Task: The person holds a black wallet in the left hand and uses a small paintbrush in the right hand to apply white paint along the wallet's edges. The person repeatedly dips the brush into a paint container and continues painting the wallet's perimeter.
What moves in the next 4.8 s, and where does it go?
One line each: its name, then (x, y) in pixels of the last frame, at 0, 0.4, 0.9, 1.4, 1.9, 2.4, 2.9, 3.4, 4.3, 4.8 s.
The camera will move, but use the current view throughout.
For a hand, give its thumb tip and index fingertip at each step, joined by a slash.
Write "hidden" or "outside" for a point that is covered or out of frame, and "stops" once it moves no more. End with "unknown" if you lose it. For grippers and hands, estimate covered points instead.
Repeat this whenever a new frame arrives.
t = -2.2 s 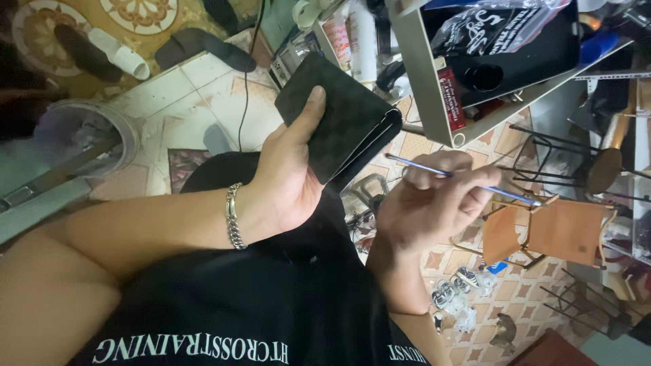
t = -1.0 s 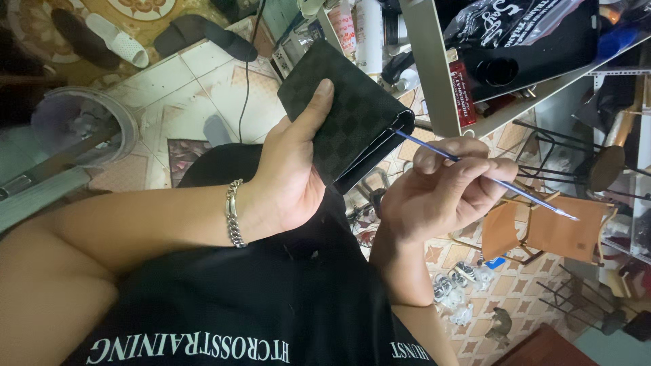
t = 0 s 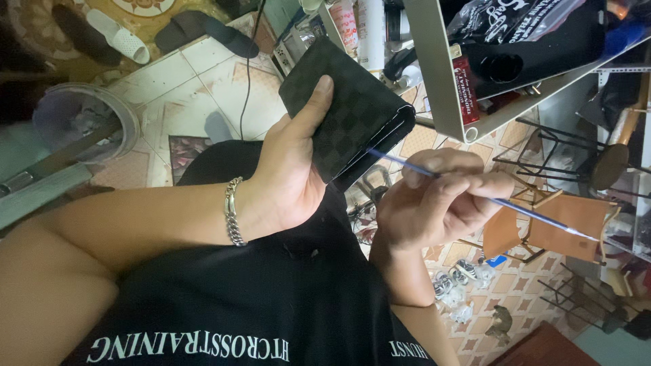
black checkered wallet: (349, 112) (346, 111) (348, 109) (349, 110) (349, 111) (337, 113) (334, 109) (334, 106) (345, 108) (346, 110)
thin blue paintbrush: (482, 194) (476, 208) (465, 220) (455, 228) (473, 218) (620, 192) (645, 187) (635, 178) (495, 187) (468, 175)
left hand: (325, 85)/(346, 86) (322, 84)/(341, 83) (323, 85)/(343, 82) (325, 84)/(342, 83) (326, 84)/(343, 82) (321, 88)/(340, 85) (315, 81)/(337, 80) (317, 79)/(337, 78) (328, 78)/(351, 84) (328, 80)/(357, 93)
right hand: (461, 170)/(463, 189) (447, 189)/(457, 201) (430, 209)/(448, 214) (418, 219)/(439, 220) (454, 203)/(461, 214) (606, 146)/(613, 157) (570, 98)/(578, 111) (608, 121)/(608, 134) (500, 179)/(495, 185) (474, 167)/(471, 173)

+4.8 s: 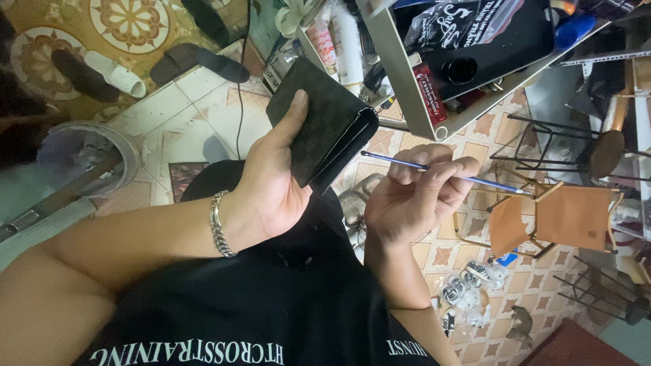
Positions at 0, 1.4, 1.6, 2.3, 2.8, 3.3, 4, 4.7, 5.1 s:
black checkered wallet: (323, 122) (323, 125) (324, 126) (325, 129) (325, 133) (326, 136) (328, 138) (323, 132) (324, 129)
thin blue paintbrush: (444, 172) (427, 182) (434, 176) (419, 183) (432, 174) (440, 177) (442, 174) (434, 190) (429, 197)
left hand: (303, 96)/(333, 106) (300, 98)/(329, 108) (300, 99)/(328, 110) (301, 102)/(331, 116) (301, 105)/(335, 121) (302, 109)/(333, 122) (304, 109)/(335, 122) (299, 106)/(331, 118) (299, 103)/(329, 113)
right hand: (448, 164)/(447, 169) (419, 174)/(424, 182) (435, 167)/(436, 176) (417, 176)/(424, 181) (440, 167)/(437, 177) (445, 173)/(448, 177) (447, 170)/(450, 178) (439, 188)/(451, 178) (421, 191)/(431, 193)

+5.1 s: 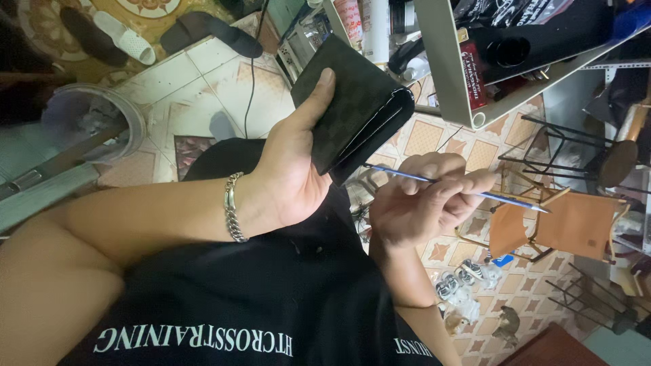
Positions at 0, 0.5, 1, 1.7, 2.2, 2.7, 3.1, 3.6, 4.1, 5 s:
black checkered wallet: (352, 107) (354, 104) (353, 101) (352, 98) (352, 98) (354, 98) (343, 95) (336, 96) (344, 94) (352, 92)
thin blue paintbrush: (457, 188) (455, 180) (449, 181) (452, 186) (446, 192) (443, 183) (552, 198) (622, 148) (644, 157) (583, 196)
left hand: (329, 76)/(358, 91) (330, 71)/(360, 89) (330, 68)/(361, 88) (328, 65)/(362, 84) (327, 64)/(360, 81) (329, 67)/(363, 84) (325, 65)/(356, 76) (319, 65)/(345, 62) (328, 62)/(354, 66) (335, 61)/(363, 75)
right hand: (450, 181)/(459, 184) (450, 178)/(459, 177) (438, 175)/(449, 181) (440, 177)/(451, 185) (431, 186)/(442, 193) (435, 180)/(444, 185) (537, 175)/(521, 176) (578, 86)/(587, 98) (617, 104)/(621, 117) (582, 184)/(584, 184)

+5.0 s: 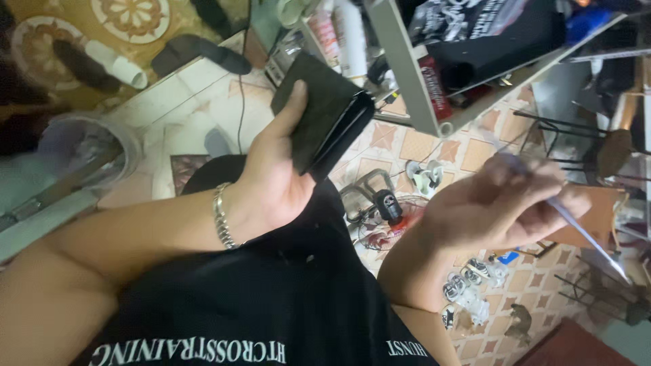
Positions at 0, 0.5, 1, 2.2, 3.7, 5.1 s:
black checkered wallet: (322, 114) (324, 114) (324, 113) (327, 120) (311, 125) (316, 128)
thin blue paintbrush: (549, 201) (414, 193) (412, 193) (420, 193) (403, 190) (455, 213)
left hand: (302, 87)/(334, 96) (298, 86)/(329, 98) (298, 87)/(328, 98) (303, 92)/(334, 102) (287, 100)/(324, 110) (290, 106)/(314, 96)
right hand: (548, 190)/(548, 189) (408, 190)/(418, 193) (400, 189)/(412, 195) (418, 190)/(426, 194) (396, 187)/(408, 191) (449, 205)/(455, 209)

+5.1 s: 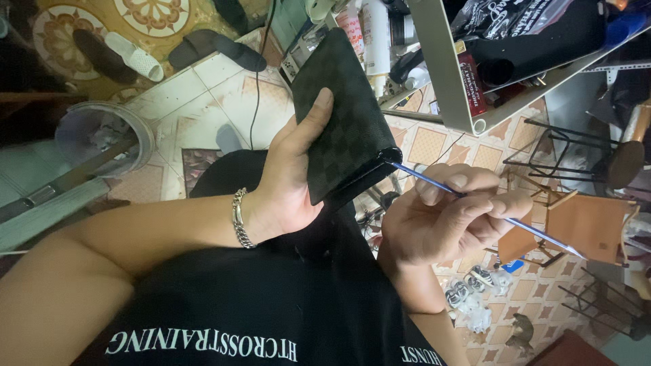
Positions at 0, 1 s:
thin blue paintbrush: (486, 208) (500, 221)
right hand: (481, 200)/(486, 205) (507, 223)/(521, 221)

